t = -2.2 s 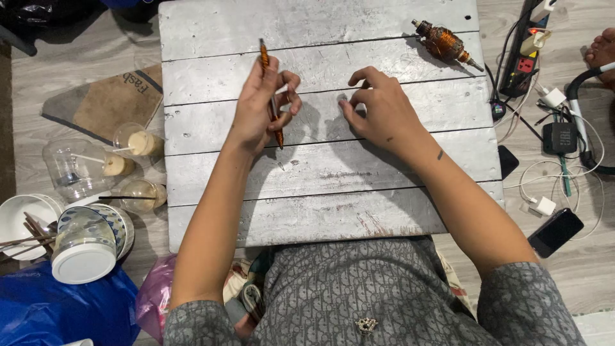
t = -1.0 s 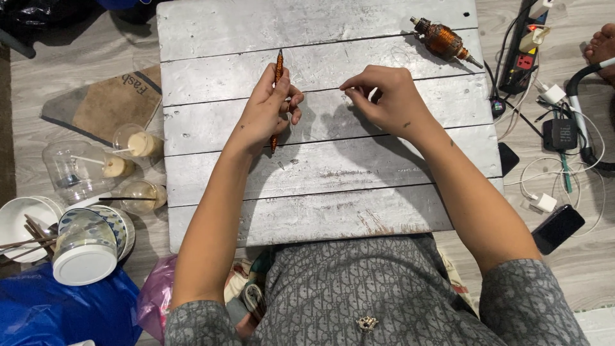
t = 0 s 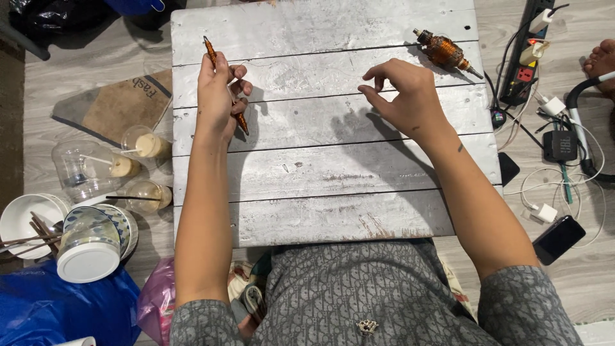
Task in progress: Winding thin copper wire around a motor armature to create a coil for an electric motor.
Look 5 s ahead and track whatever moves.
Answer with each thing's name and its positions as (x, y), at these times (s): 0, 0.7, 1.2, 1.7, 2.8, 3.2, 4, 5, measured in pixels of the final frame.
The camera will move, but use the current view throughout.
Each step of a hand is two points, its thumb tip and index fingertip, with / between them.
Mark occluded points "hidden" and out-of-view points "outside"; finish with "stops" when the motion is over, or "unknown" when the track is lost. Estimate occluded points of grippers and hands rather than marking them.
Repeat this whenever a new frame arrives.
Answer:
metal rod with copper-wound ends: (226, 86) (216, 83) (223, 86) (231, 90) (268, 99) (278, 104) stops
thin copper wire strand: (312, 82) (316, 76) (320, 74) (316, 76) hidden hidden (318, 122) (329, 94)
left hand: (219, 54)/(227, 64) (207, 52)/(213, 64) (219, 51)/(224, 67) (233, 58)/(236, 70) (272, 66)/(277, 78) (277, 70)/(281, 83) (278, 70)/(288, 74) (273, 68)/(287, 68)
right hand: (361, 87)/(366, 79) (369, 82)/(373, 81) (369, 83)/(375, 82) (376, 83)/(367, 79) (362, 100)/(366, 47) (348, 119)/(357, 92) (317, 138)/(322, 128) (355, 89)/(348, 86)

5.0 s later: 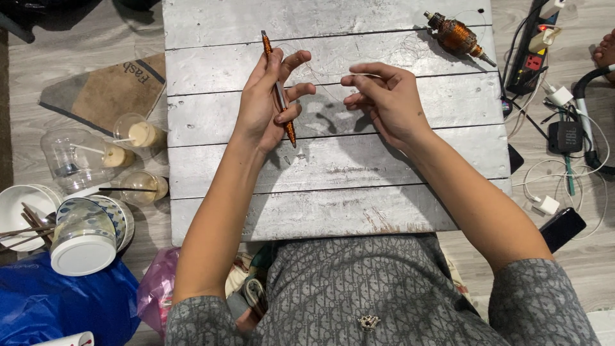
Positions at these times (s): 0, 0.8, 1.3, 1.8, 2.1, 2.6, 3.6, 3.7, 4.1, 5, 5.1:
metal rod with copper-wound ends: (279, 90) (260, 78) (260, 81) (267, 83) (266, 82) (266, 81) (263, 80) (262, 79) (265, 80) (279, 84) (281, 87)
thin copper wire strand: (332, 81) (318, 80) (319, 82) (320, 73) (320, 73) (318, 74) (303, 82) (303, 79) (309, 85) (321, 87) (324, 87)
left hand: (272, 52)/(287, 53) (250, 42)/(261, 50) (250, 46)/(260, 52) (261, 47)/(269, 53) (259, 46)/(268, 54) (260, 45)/(268, 53) (256, 42)/(265, 54) (256, 42)/(265, 53) (260, 43)/(269, 58) (286, 52)/(291, 64) (289, 57)/(295, 65)
right hand: (359, 76)/(351, 72) (348, 109)/(344, 92) (344, 92)/(350, 97) (364, 81)/(370, 104) (360, 74)/(369, 98) (354, 80)/(355, 72) (336, 118)/(329, 111) (339, 114)/(334, 105) (340, 107)/(342, 102) (362, 97)/(354, 95) (361, 102)/(359, 101)

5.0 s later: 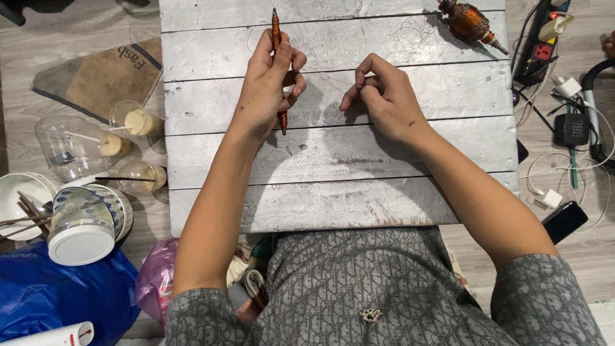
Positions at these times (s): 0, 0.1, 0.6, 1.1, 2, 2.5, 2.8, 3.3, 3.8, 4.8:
metal rod with copper-wound ends: (280, 72) (282, 76) (284, 73) (309, 134) (307, 140) (304, 144) stops
thin copper wire strand: (325, 77) (327, 77) (333, 75) (348, 100) (337, 96) (325, 90) (357, 106) (360, 113) (358, 115) (363, 108)
left hand: (288, 38)/(293, 51) (291, 44)/(297, 52) (303, 58)/(300, 64) (333, 138)/(336, 130) (340, 149)/(334, 135) (349, 141)/(338, 138) (350, 119)/(342, 118) stops
right hand: (367, 88)/(359, 85) (366, 93)/(364, 91) (345, 95)/(356, 87) (364, 86)/(367, 85) (365, 120)/(364, 110) (363, 117)/(364, 113) (367, 112)/(365, 100) (369, 110)/(370, 98) (363, 114)/(367, 102) (373, 102)/(378, 90)

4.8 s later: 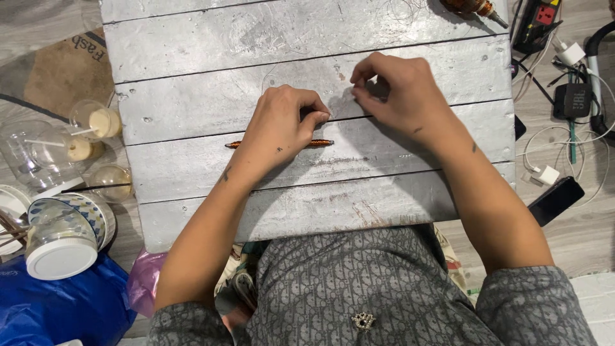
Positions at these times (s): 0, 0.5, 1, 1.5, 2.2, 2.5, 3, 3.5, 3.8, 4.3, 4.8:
thin copper wire strand: (341, 101) (350, 93) (354, 100) (348, 97) (348, 101) (346, 100) (346, 102) (347, 98) (350, 98) stops
right hand: (353, 93)/(357, 79) (385, 69)/(367, 68) (402, 93)/(402, 103) (386, 76)/(380, 74) (380, 68)/(373, 76) (386, 81)/(378, 87) (389, 90)/(380, 104) (378, 97)/(402, 106) (377, 101)/(387, 99) (380, 91)/(377, 77) (398, 60)/(393, 84)

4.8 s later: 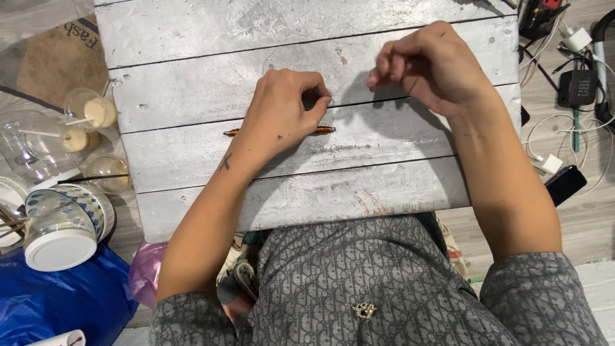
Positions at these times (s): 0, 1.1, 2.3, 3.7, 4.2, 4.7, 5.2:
metal rod with copper-wound ends: (279, 132) (279, 132) (279, 132) (258, 111) (224, 71) (230, 88) (258, 52)
thin copper wire strand: (354, 82) (353, 74) (351, 80) (338, 67) (320, 58) (335, 73) (305, 49)
left hand: (324, 98)/(324, 99) (327, 98)/(325, 97) (311, 96)/(314, 99) (273, 106)/(269, 85) (237, 60)/(246, 50) (264, 75)/(268, 64) (301, 45)/(295, 27)
right hand: (402, 46)/(397, 71) (377, 47)/(386, 58) (393, 43)/(391, 60) (419, 33)/(408, 57) (408, 53)/(400, 73) (403, 85)/(418, 93) (314, 59)/(316, 61)

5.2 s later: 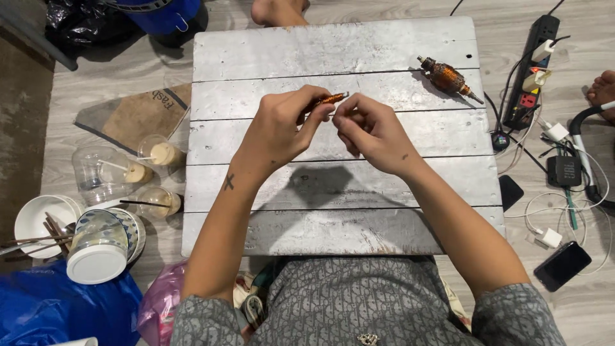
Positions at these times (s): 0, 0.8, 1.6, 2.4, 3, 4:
metal rod with copper-wound ends: (306, 109) (306, 120) (311, 143) (309, 127) (304, 116) (311, 131)
thin copper wire strand: (332, 113) (331, 123) (336, 129) (337, 122) (330, 117) (332, 129)
left hand: (332, 109)/(329, 98) (325, 119)/(321, 113) (332, 146)/(325, 137) (329, 123)/(332, 121) (321, 108)/(318, 106) (326, 125)/(325, 134)
right hand: (338, 121)/(339, 123) (339, 136)/(340, 131) (342, 126)/(345, 121) (341, 127)/(344, 123) (339, 128)/(341, 127) (335, 135)/(335, 129)

